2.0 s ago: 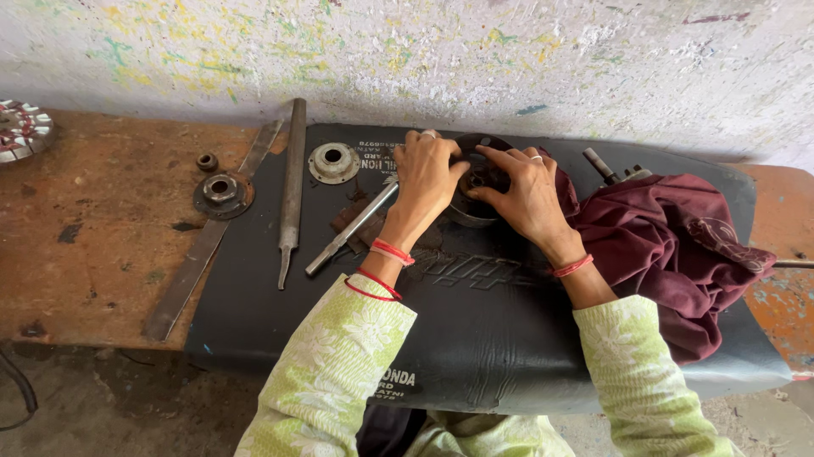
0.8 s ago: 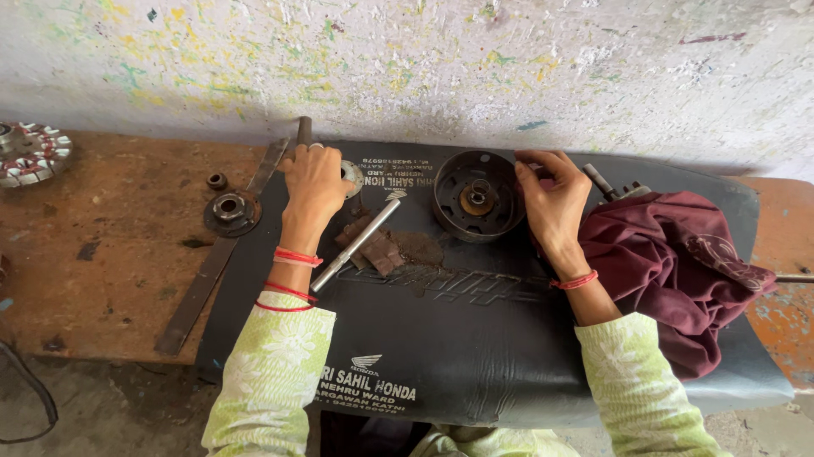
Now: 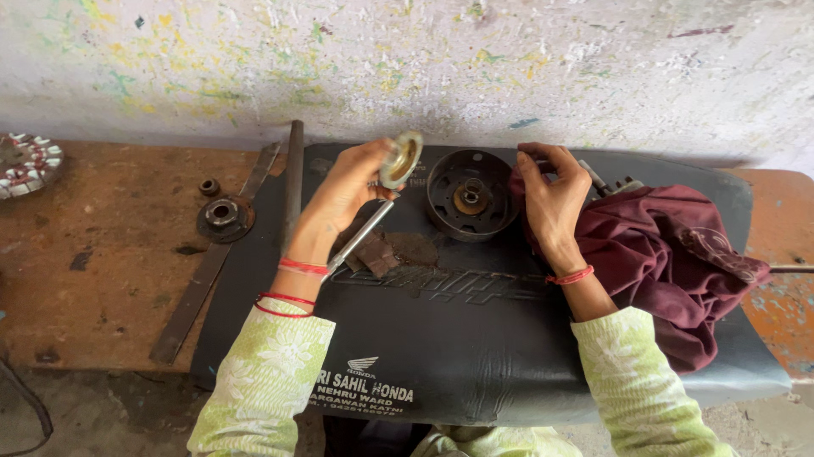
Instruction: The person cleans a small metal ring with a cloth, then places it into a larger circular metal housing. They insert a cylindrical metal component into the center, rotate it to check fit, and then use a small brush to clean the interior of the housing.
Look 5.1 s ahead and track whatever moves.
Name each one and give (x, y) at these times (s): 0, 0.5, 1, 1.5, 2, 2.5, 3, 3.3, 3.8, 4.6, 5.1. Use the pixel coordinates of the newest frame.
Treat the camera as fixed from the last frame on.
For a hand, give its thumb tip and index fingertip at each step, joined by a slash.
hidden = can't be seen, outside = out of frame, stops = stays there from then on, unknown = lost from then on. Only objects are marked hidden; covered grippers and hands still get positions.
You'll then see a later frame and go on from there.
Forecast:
silver flanged metal hub: (402, 160) (483, 181) (478, 184) (478, 188) (475, 189) (474, 193) (475, 188) (473, 191) (471, 193) (481, 194) (481, 182)
left hand: (387, 142)/(403, 148) (489, 202)/(487, 147) (485, 203)/(478, 166) (486, 208)/(477, 172) (484, 206)/(476, 173) (481, 213)/(477, 181) (482, 204)/(476, 173) (460, 169)/(439, 138) (467, 195)/(451, 153) (472, 211)/(466, 174) (467, 201)/(463, 151)
right hand: (523, 155)/(526, 147) (520, 155)/(525, 143) (500, 168)/(509, 157) (495, 172)/(507, 156) (491, 183)/(504, 157) (481, 194)/(502, 158) (485, 193)/(504, 160) (484, 191)/(504, 162) (483, 199)/(505, 165) (490, 200)/(499, 165) (488, 196)/(505, 147)

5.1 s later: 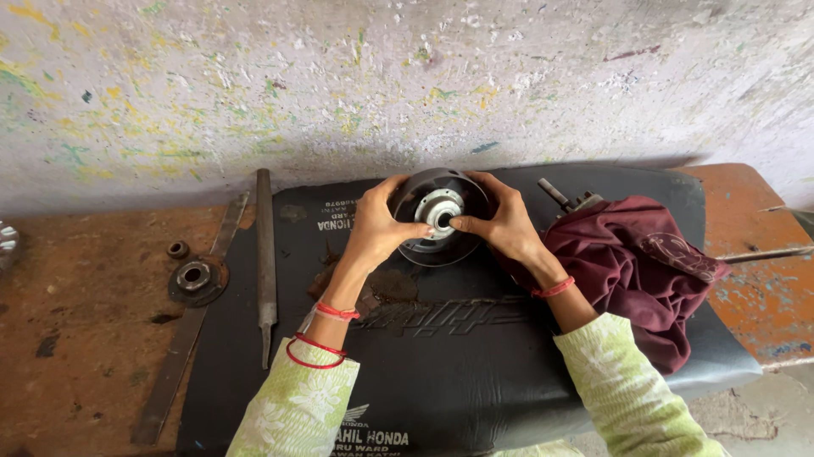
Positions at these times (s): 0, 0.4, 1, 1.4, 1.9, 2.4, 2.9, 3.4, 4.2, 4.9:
left hand: (431, 232)/(420, 184) (430, 227)/(419, 182) (435, 226)/(419, 182) (435, 221)/(414, 178) stops
right hand: (450, 225)/(460, 175) (448, 223)/(462, 173) (451, 219)/(467, 166) (450, 217)/(464, 167) (445, 219)/(458, 170) (445, 220)/(455, 179) (444, 222)/(455, 180) (444, 223)/(454, 196) stops

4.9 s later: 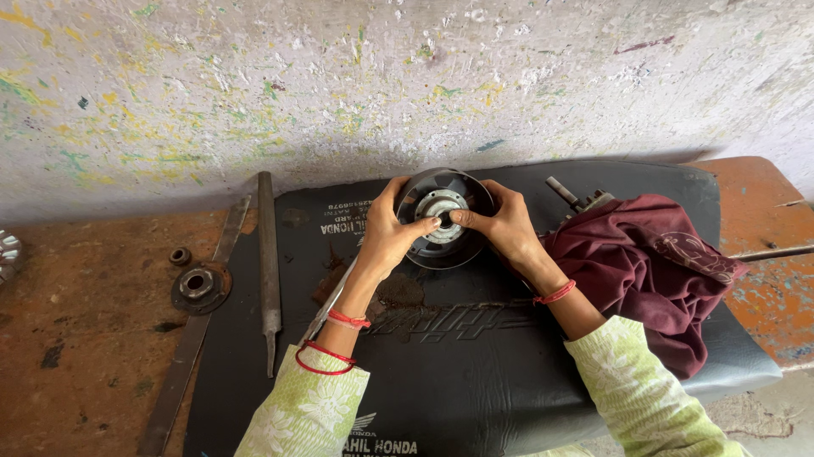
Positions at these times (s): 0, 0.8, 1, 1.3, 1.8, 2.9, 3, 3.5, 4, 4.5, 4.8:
left hand: (439, 223)/(426, 187) (442, 219)/(422, 185) (441, 217)/(422, 184) (442, 218)/(421, 185) (442, 222)/(426, 188) (423, 187)/(406, 165) (391, 176)/(425, 168) (453, 218)/(425, 156) (537, 331)/(530, 316) (514, 314)/(499, 293) (511, 317)/(493, 289)
right hand: (451, 218)/(460, 194) (454, 209)/(459, 192) (453, 210)/(459, 192) (452, 217)/(458, 190) (452, 219)/(459, 194) (488, 191)/(491, 184) (492, 196)/(494, 167) (553, 175)/(549, 156) (568, 185)/(568, 166) (562, 188)/(561, 174) (563, 189)/(562, 175)

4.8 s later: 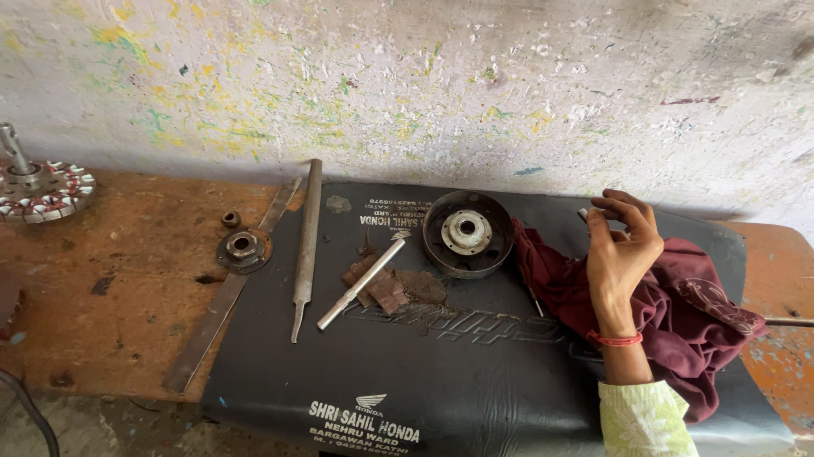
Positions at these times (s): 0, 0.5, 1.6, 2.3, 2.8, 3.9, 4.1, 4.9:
left hand: (533, 308)/(519, 284) (545, 323)/(522, 285) (466, 180)/(452, 169) (462, 214)/(440, 192) (462, 216)/(439, 194) (462, 216)/(446, 197) (461, 215)/(446, 195) (456, 200)/(444, 171)
right hand: (594, 212)/(595, 199) (597, 212)/(599, 199) (506, 206)/(516, 193) (477, 215)/(493, 193) (479, 214)/(493, 193) (480, 210)/(485, 193) stops

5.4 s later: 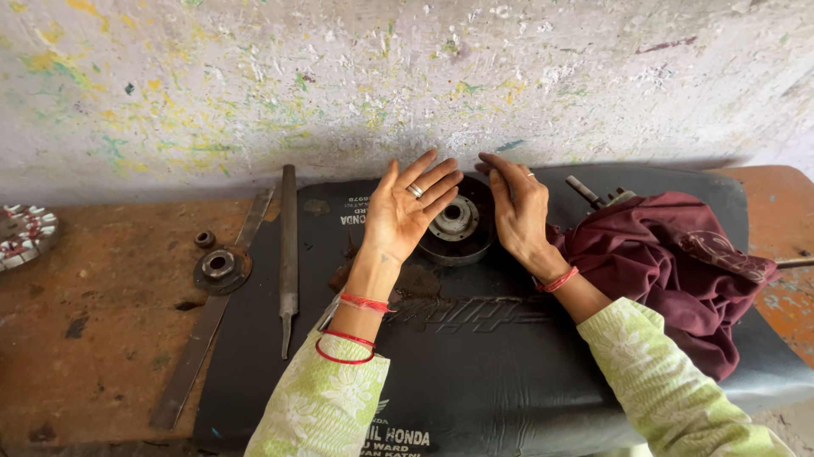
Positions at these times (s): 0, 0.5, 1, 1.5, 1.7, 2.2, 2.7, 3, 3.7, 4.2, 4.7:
left hand: (390, 159)/(436, 153) (382, 154)/(431, 146) (377, 148)/(402, 148) (422, 200)/(414, 182) (421, 199)/(416, 183) (430, 205)/(427, 189) (429, 204)/(426, 188) (430, 209)/(427, 194) (444, 211)/(431, 202) (433, 195)/(413, 180) (444, 212)/(404, 194)
right hand: (495, 173)/(486, 154) (547, 145)/(497, 155) (504, 161)/(490, 168) (468, 198)/(478, 164) (453, 242)/(454, 203) (448, 236)/(452, 196) (447, 231)/(454, 193) (445, 234)/(455, 191) (444, 236)/(453, 194) (452, 205)/(467, 172) (460, 204)/(472, 177)

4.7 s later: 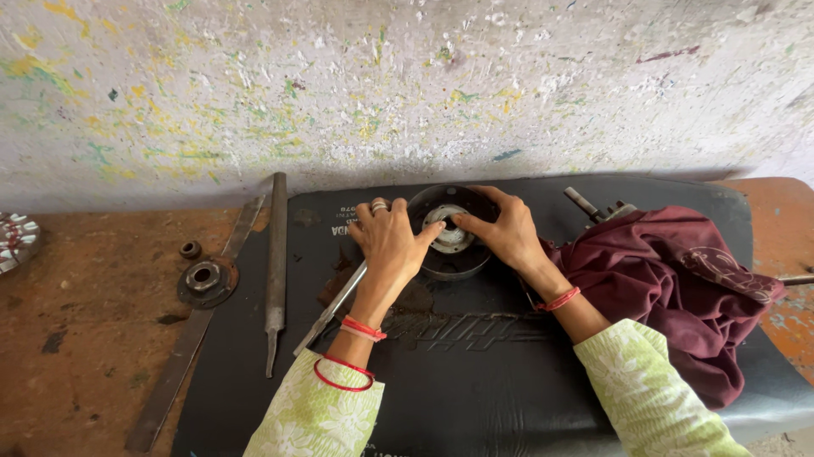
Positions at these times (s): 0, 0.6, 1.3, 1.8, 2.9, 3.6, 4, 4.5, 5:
left hand: (442, 226)/(401, 207) (452, 234)/(417, 207) (450, 235)/(435, 203) (450, 234)/(435, 204) (452, 245)/(437, 203) (453, 234)/(435, 204) (455, 238)/(436, 203) (454, 241)/(432, 202) (451, 241)/(446, 211)
right hand: (458, 219)/(470, 191) (461, 229)/(469, 187) (463, 231)/(465, 194) (469, 224)/(465, 197) (461, 238)/(464, 195) stops

